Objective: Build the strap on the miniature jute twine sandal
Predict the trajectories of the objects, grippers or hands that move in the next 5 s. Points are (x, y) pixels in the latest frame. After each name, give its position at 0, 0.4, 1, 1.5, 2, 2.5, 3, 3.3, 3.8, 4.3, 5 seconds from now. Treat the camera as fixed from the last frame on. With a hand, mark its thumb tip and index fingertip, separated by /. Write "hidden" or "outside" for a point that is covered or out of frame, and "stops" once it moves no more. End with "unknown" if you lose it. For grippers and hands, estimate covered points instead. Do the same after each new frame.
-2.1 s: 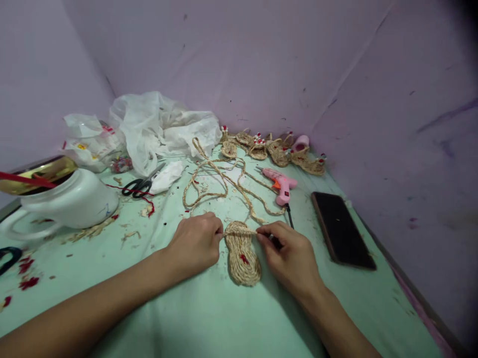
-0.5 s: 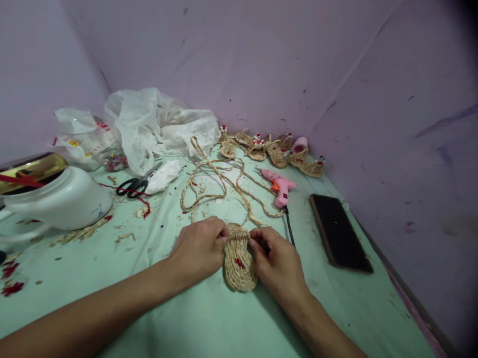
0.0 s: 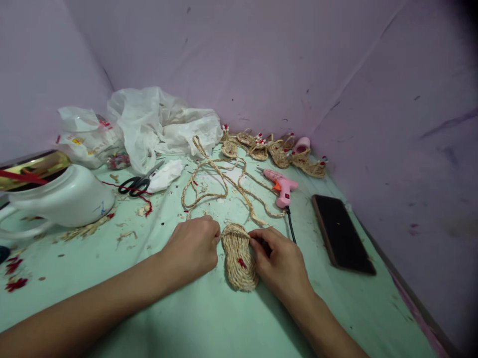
black-handled scissors: (140, 182) (140, 182) (140, 182) (140, 182) (140, 182) (140, 182) (143, 174) (145, 170) (131, 126) (134, 130) (192, 256)
long braided jute twine: (218, 181) (217, 181) (219, 181) (218, 178) (218, 182) (207, 179) (198, 176) (207, 178) (208, 177) (208, 177) (212, 175)
left hand: (216, 237)/(216, 243) (210, 240)/(216, 244) (209, 239)/(215, 242) (209, 238)/(215, 242) (210, 240)/(215, 244) (211, 242)/(216, 245) (145, 184)/(149, 179) (141, 191)/(143, 186) (135, 149)/(127, 128) (131, 123)/(142, 127) (204, 274)/(209, 247)
right hand: (255, 241)/(247, 238) (256, 241)/(248, 239) (257, 237)/(249, 236) (254, 236)/(249, 232) (314, 223)/(307, 222) (229, 237)/(222, 240) (246, 220)/(245, 228) (248, 218)/(245, 226) (246, 219)/(242, 229) (245, 222)/(241, 230) (250, 214)/(245, 225)

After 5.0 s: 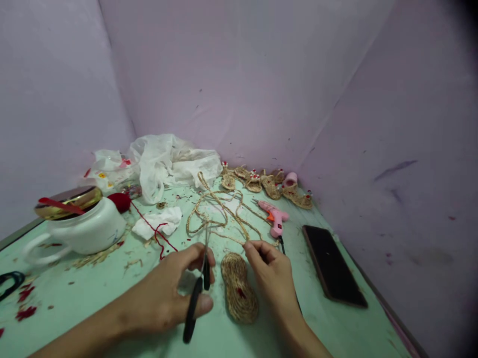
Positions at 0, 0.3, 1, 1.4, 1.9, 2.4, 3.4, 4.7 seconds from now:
black-handled scissors: (202, 276) (213, 281) (215, 274) (210, 277) (207, 274) (173, 199) (161, 202) (161, 202)
left hand: (210, 294)/(213, 272) (215, 302)/(215, 303) (219, 299)/(228, 293) (213, 301)/(222, 294) (210, 299)/(213, 291) (173, 203)/(176, 193) (175, 235)/(180, 243) (214, 251)/(207, 262)
right hand: (247, 243)/(243, 253) (242, 241)/(238, 250) (228, 255)/(225, 267) (224, 255)/(221, 267) (223, 256)/(222, 267) (222, 251)/(220, 262) (231, 248)/(227, 253) (227, 259)/(221, 265)

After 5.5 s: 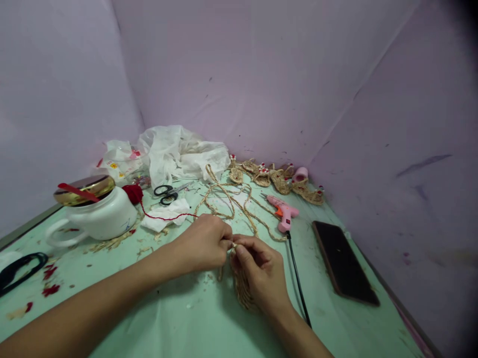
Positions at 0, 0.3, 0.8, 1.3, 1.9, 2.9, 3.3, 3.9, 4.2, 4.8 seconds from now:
short jute strap piece: (235, 247) (238, 244) (233, 245) (236, 245) (248, 237) (249, 242) (236, 262) (235, 267) (234, 269) (245, 240)
ball of red yarn: (133, 194) (135, 194) (137, 194) (140, 194) (143, 195) (147, 195) (148, 197) (146, 198) (151, 199) (151, 197)
left hand: (227, 242)/(222, 255) (233, 240)/(235, 245) (227, 239)/(229, 250) (227, 245)/(221, 257) (243, 239)/(244, 246) (243, 249)/(241, 264) (237, 257)/(232, 257) (233, 259)/(231, 267) (237, 266)/(228, 260) (244, 244)/(242, 250)
right hand: (237, 246)/(231, 247) (242, 240)/(236, 244) (235, 248)/(226, 247) (241, 245)/(236, 251) (248, 239)/(245, 246) (252, 238)/(247, 241) (241, 263)/(235, 271) (245, 253)/(239, 257) (238, 272)/(233, 278) (245, 241)/(242, 238)

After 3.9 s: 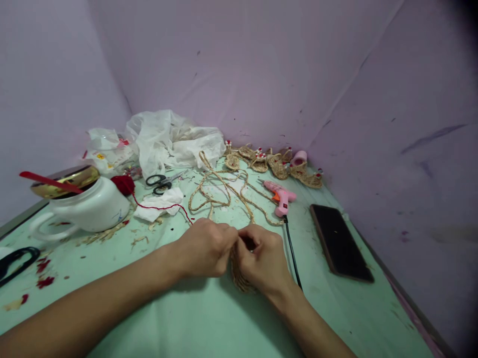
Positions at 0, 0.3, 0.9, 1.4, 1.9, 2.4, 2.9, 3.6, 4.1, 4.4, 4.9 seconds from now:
short jute strap piece: (228, 253) (227, 255) (239, 226) (241, 229) (249, 245) (248, 248) (245, 250) (252, 249) (251, 255) (251, 250) (226, 244)
left hand: (227, 245)/(225, 252) (230, 252)/(221, 247) (238, 230)/(236, 236) (237, 235)/(233, 246) (220, 214)/(233, 217) (232, 227)/(233, 234) (226, 232)/(230, 239) (222, 219)/(234, 220) (232, 236)/(231, 239) (233, 230)/(238, 237) (221, 242)/(223, 243)
right hand: (239, 238)/(234, 243) (232, 257)/(227, 263) (239, 227)/(236, 224) (242, 225)/(240, 224) (242, 224)/(243, 225) (239, 227)/(240, 225) (232, 233)/(234, 232) (242, 226)/(245, 226) (239, 231)/(242, 233) (240, 229)/(243, 229) (226, 248)/(227, 247)

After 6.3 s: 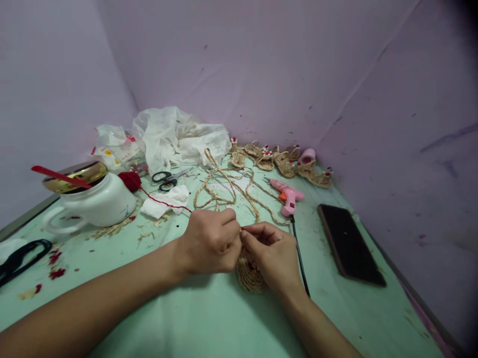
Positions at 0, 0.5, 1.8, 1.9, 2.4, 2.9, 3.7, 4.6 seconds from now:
black-handled scissors: (169, 179) (169, 179) (169, 179) (169, 179) (169, 179) (169, 179) (170, 179) (226, 260)
short jute strap piece: (242, 233) (256, 247) (258, 251) (259, 252) (259, 252) (259, 249) (254, 246) (259, 241)
left hand: (237, 233)/(230, 243) (241, 223)/(245, 223) (240, 214)/(216, 222) (239, 213)/(215, 221) (241, 212)/(221, 222) (240, 203)/(220, 217) (170, 183)/(171, 180) (241, 264)/(241, 261)
right hand: (240, 232)/(241, 232) (249, 223)/(253, 222) (252, 228)/(252, 223) (253, 228)/(253, 224) (248, 224)/(247, 227) (247, 226)/(252, 232) (249, 224)/(251, 224) (256, 219)/(261, 218)

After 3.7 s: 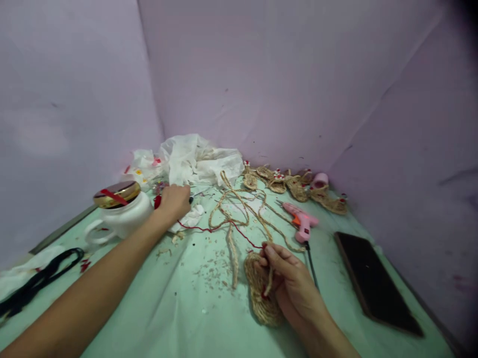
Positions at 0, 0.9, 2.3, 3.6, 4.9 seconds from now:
black-handled scissors: (190, 198) (244, 284) (235, 261) (193, 204) (193, 204)
short jute strap piece: (270, 272) (275, 267) (267, 272) (248, 259) (257, 250)
left hand: (190, 202)/(191, 199) (259, 290)/(257, 287) (245, 272)/(245, 251) (242, 241)/(238, 251) (221, 221)/(221, 210)
right hand: (266, 249)/(267, 249) (273, 244)/(276, 243) (265, 248)/(266, 248) (245, 267)/(248, 254) (268, 252)/(265, 252)

